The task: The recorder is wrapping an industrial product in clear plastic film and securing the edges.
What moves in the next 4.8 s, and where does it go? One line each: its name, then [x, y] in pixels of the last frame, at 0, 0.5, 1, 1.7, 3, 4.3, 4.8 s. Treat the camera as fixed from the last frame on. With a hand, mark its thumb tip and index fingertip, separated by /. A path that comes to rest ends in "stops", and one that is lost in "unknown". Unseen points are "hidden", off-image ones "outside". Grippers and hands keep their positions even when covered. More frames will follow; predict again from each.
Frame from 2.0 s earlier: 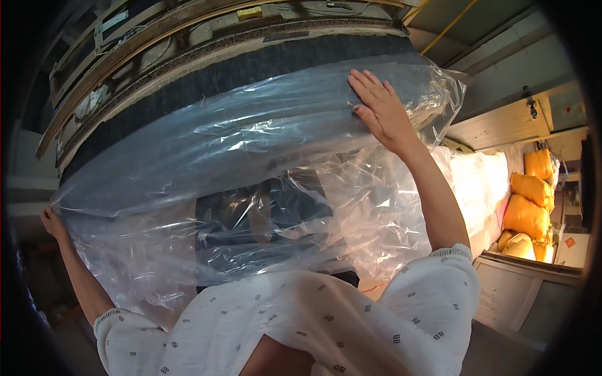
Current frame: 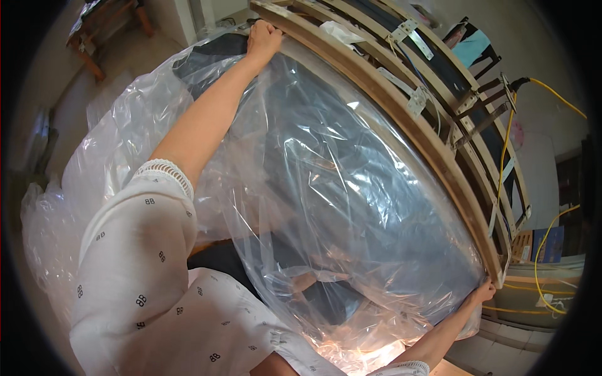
clear plastic film sheet: [343, 197] [352, 219] [367, 261] [378, 300] [361, 246] [366, 242] [341, 211]
wooden heat sealer press bar: [414, 127] [436, 116] stops
left hand: [279, 32]/[271, 34] [267, 20]/[258, 31] [187, 13]/[186, 6] [240, 56]/[246, 47] [291, 41]/[289, 40] [278, 42]/[277, 37] [449, 229]/[455, 214]
right hand: [489, 278]/[489, 284] [493, 278]/[491, 275] [439, 313]/[453, 307] [426, 303]/[443, 296] [478, 256]/[477, 256] [471, 271]/[470, 272] unknown

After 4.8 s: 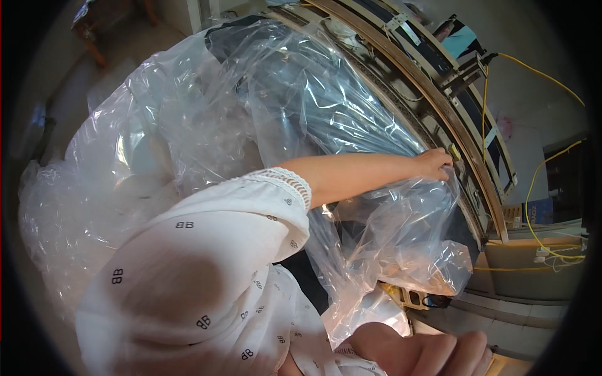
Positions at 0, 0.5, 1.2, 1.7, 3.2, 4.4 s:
clear plastic film sheet: [353, 160] [293, 134] [338, 162] [389, 212] [368, 227] [376, 271]
left hand: [445, 180]/[448, 168] [199, 44]/[194, 32] [153, 63]/[190, 42] [341, 315]/[377, 321] [392, 154]/[406, 139] [274, 12]/[271, 11]
right hand: outside outside [426, 181]/[424, 178] [445, 240]/[434, 210] [408, 235]/[460, 209] outside

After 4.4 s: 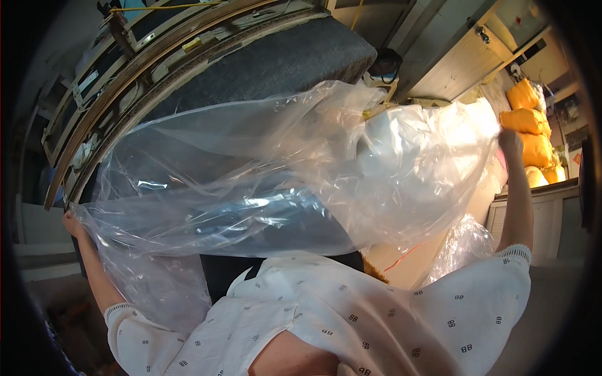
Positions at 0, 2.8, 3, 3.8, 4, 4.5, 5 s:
clear plastic film sheet: [273, 183] [208, 182] [238, 193] [229, 179] [232, 179] [229, 193] [203, 183]
left hand: [69, 210]/[69, 213] [63, 238]/[64, 237] [64, 221]/[65, 221] [67, 254]/[66, 254] [67, 257]/[66, 259] [62, 277]/[62, 272] [62, 285]/[61, 278]
right hand: [502, 133]/[505, 138] [265, 175]/[260, 159] [518, 104]/[520, 96] [330, 59]/[333, 44] [324, 49]/[326, 41] [320, 62]/[327, 62] [329, 3]/[328, 3]

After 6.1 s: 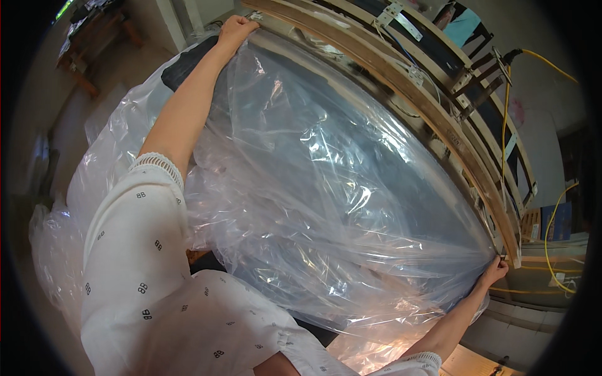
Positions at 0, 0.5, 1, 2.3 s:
clear plastic film sheet: [325, 197] [326, 192] [307, 186] [300, 237]
wooden heat sealer press bar: [423, 103] [406, 113] [415, 85] [415, 85]
left hand: [256, 25]/[248, 27] [222, 15]/[228, 22] [211, 18]/[220, 28] outside
right hand: [499, 255]/[500, 260] [506, 261]/[504, 255] [488, 294]/[485, 291] [450, 286]/[445, 288]

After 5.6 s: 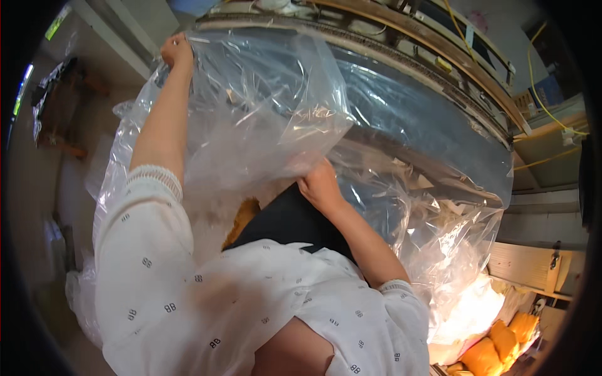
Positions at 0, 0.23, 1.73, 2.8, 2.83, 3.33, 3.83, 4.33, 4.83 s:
clear plastic film sheet: [273, 122] [315, 124] [366, 174] [367, 145] [371, 142] [359, 143] [360, 140] [361, 138] [376, 175]
wooden heat sealer press bar: [414, 28] [414, 28] [414, 28] [414, 28] [414, 28] [414, 28] [404, 41] [397, 22] [397, 22]
left hand: [184, 33]/[179, 38] [182, 34]/[179, 35] [154, 57]/[151, 57] [125, 50]/[129, 48] [128, 36]/[133, 34] [186, 22]/[186, 22] [174, 27]/[171, 30] [173, 27]/[172, 29] outside
right hand: [298, 172]/[297, 158] [527, 179]/[524, 149] [497, 184]/[509, 181] [528, 150]/[526, 147] [537, 151]/[535, 148] [503, 138]/[502, 138] [502, 134]/[507, 142] [500, 137]/[502, 147] [485, 161]/[483, 169]

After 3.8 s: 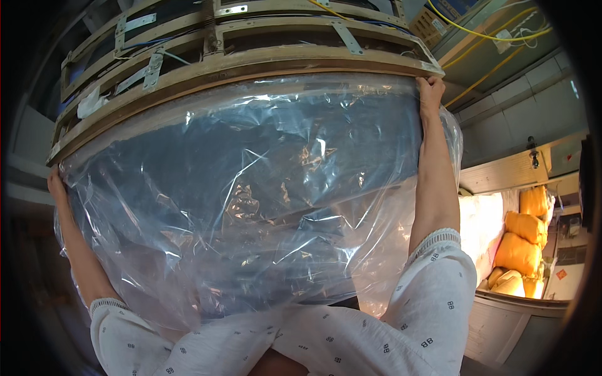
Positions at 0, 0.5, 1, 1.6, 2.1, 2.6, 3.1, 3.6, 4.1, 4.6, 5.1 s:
clear plastic film sheet: [254, 193] [253, 191] [268, 257] [301, 245] [313, 253] [286, 211] [254, 193] [270, 237] [260, 240] [245, 255] [231, 248]
wooden heat sealer press bar: [221, 68] [224, 33] stops
left hand: [56, 166]/[57, 168] [55, 170]/[56, 169] [68, 135]/[70, 119] [122, 176]/[124, 173] [68, 180]/[68, 177] [55, 218]/[59, 221] [58, 183]/[58, 187] [79, 189]/[79, 187] [70, 215]/[71, 211] [49, 290]/[46, 280] [41, 284]/[39, 272]
right hand: [418, 77]/[427, 82] [416, 84]/[425, 90] [403, 163]/[404, 170] [398, 255]/[393, 252] [494, 188]/[491, 186] [429, 129]/[430, 112] [310, 297]/[296, 269] [434, 225]/[428, 237] [379, 144]/[388, 120] [346, 134]/[350, 112] [402, 56]/[400, 51]

